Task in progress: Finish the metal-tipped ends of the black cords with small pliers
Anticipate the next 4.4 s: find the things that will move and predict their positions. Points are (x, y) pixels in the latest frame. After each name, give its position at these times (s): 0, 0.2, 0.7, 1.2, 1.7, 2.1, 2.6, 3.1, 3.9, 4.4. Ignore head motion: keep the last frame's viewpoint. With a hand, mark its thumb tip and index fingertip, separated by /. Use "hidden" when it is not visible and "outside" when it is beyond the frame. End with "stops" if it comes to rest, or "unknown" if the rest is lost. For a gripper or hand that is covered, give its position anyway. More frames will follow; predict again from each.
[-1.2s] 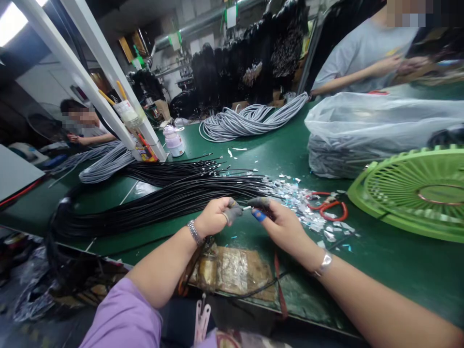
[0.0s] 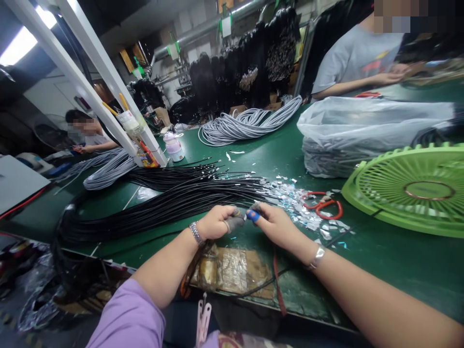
small red-handled pliers with strap: (268, 227) (267, 226) (264, 224) (264, 223) (254, 222) (253, 220) (260, 222) (264, 212) (265, 220) (263, 214)
left hand: (247, 222)/(239, 226) (249, 220)/(240, 223) (248, 216)/(239, 221) (242, 214)/(235, 220) (243, 209)/(234, 214) (244, 211)/(234, 214) (245, 209)/(233, 214) (248, 216)/(236, 220) (249, 225)/(239, 227) (231, 217)/(232, 221)
right hand: (247, 211)/(253, 220) (248, 211)/(246, 214) (244, 211)/(250, 218) (244, 208)/(248, 214) (247, 209)/(242, 219) (246, 213)/(248, 226) (245, 211)/(242, 215) (246, 211)/(247, 202) (248, 209)/(247, 203) (248, 215)/(243, 205)

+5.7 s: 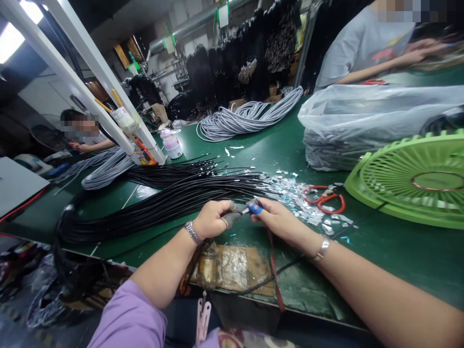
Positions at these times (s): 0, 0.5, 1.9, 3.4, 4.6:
black cord with metal tip: (240, 212) (239, 210) (240, 212) (241, 224) (239, 214)
left hand: (241, 215)/(237, 221) (235, 214)/(231, 218) (244, 212)/(236, 217) (252, 230)/(241, 230) (241, 218)/(237, 222)
right hand: (245, 205)/(250, 215) (253, 213)/(248, 207) (250, 211)/(253, 213) (253, 208)/(248, 203) (248, 206)/(248, 199)

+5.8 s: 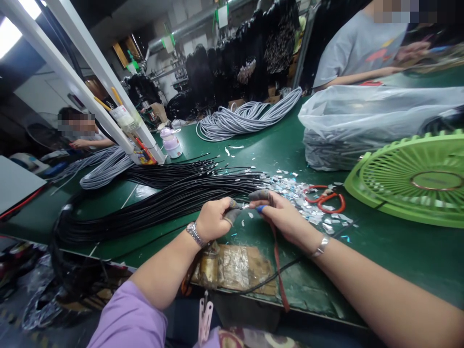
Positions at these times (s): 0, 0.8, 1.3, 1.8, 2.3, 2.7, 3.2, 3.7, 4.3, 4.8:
left hand: (238, 211)/(236, 213) (243, 213)/(238, 217) (243, 213)/(238, 216) (249, 212)/(237, 215) (249, 210)/(237, 214) (246, 217)/(242, 217) (240, 211)/(234, 215) (236, 211)/(233, 214) (240, 213)/(234, 218) (246, 207)/(237, 212)
right hand: (254, 206)/(250, 198) (245, 211)/(246, 200) (246, 213)/(246, 193) (247, 210)/(244, 200) (249, 208)/(251, 200) (247, 210)/(248, 203) (246, 208)/(249, 201) (246, 209)/(249, 201) (247, 209)/(250, 198) (250, 208)/(250, 199)

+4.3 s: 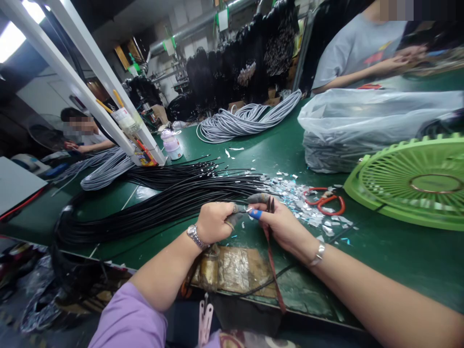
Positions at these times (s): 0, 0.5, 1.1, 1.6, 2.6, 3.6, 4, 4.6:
black cord with metal tip: (242, 211) (242, 209) (242, 210) (241, 213) (243, 246) outside outside (202, 345)
small red-handled pliers with strap: (269, 214) (267, 213) (267, 215) (266, 217) (274, 241) (228, 346) (224, 347) (224, 345)
left hand: (240, 214)/(234, 220) (247, 209)/(237, 214) (248, 212)/(237, 216) (246, 212)/(238, 219) (247, 253)/(236, 251) outside outside/(205, 347) outside/(208, 347)
right hand: (248, 211)/(251, 200) (251, 210)/(250, 201) (243, 213)/(249, 214) (249, 216)/(252, 216) (256, 250)/(261, 248) (206, 314)/(218, 336) (201, 314)/(215, 322) (203, 307)/(214, 323)

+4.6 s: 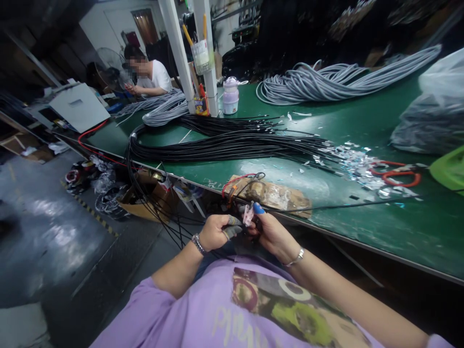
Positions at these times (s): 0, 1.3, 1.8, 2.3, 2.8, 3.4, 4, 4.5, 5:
black cord with metal tip: (239, 226) (234, 231) (235, 223) (236, 227) (234, 196) (300, 147) (304, 154) (303, 153) (298, 146)
small red-handled pliers with strap: (259, 226) (267, 231) (258, 224) (259, 227) (293, 197) (341, 154) (331, 159) (329, 161) (313, 168)
left hand: (243, 229)/(241, 230) (237, 235)/(236, 232) (238, 228)/(238, 224) (239, 231)/(237, 230) (239, 197)/(233, 207) (296, 152)/(293, 155) (319, 147)/(297, 162) (319, 145)/(295, 157) (284, 154)/(290, 150)
right hand: (251, 203)/(250, 219) (255, 211)/(254, 229) (251, 201)/(246, 218) (255, 205)/(250, 222) (282, 228)/(281, 240) (314, 147)/(306, 149) (308, 152)/(304, 159) (308, 156)/(306, 162) (310, 155)/(295, 163)

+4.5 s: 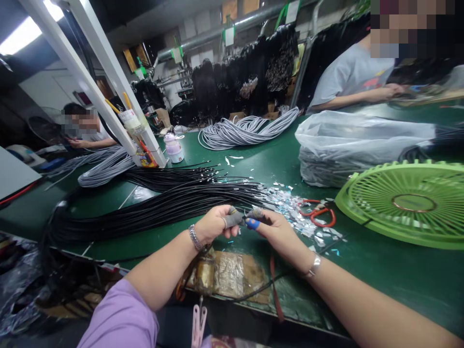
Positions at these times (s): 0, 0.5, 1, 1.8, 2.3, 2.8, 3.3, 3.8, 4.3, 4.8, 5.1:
black cord with metal tip: (240, 217) (234, 209) (235, 212) (236, 212) (235, 212) (235, 211) (235, 214) (235, 216) (239, 218) stops
small red-handled pliers with strap: (264, 222) (252, 238) (251, 231) (249, 229) (248, 229) (250, 227) (253, 229) (253, 230) (261, 227) stops
left hand: (247, 214)/(236, 221) (226, 216)/(231, 210) (227, 222)/(231, 219) (228, 223)/(233, 217) (228, 222)/(234, 214) (231, 217)/(233, 214) (239, 214)/(230, 222) (242, 215)/(232, 220) (247, 221)/(238, 225) (247, 218)/(235, 222) (240, 219)/(234, 223)
right hand: (245, 220)/(247, 224) (244, 225)/(236, 229) (243, 220)/(240, 230) (240, 221)/(244, 231) (239, 222)/(243, 231) (240, 219)/(244, 231) (243, 223)/(240, 230) (243, 225)/(236, 227) (244, 216)/(250, 223) (244, 220)/(244, 209) (242, 224)/(242, 207)

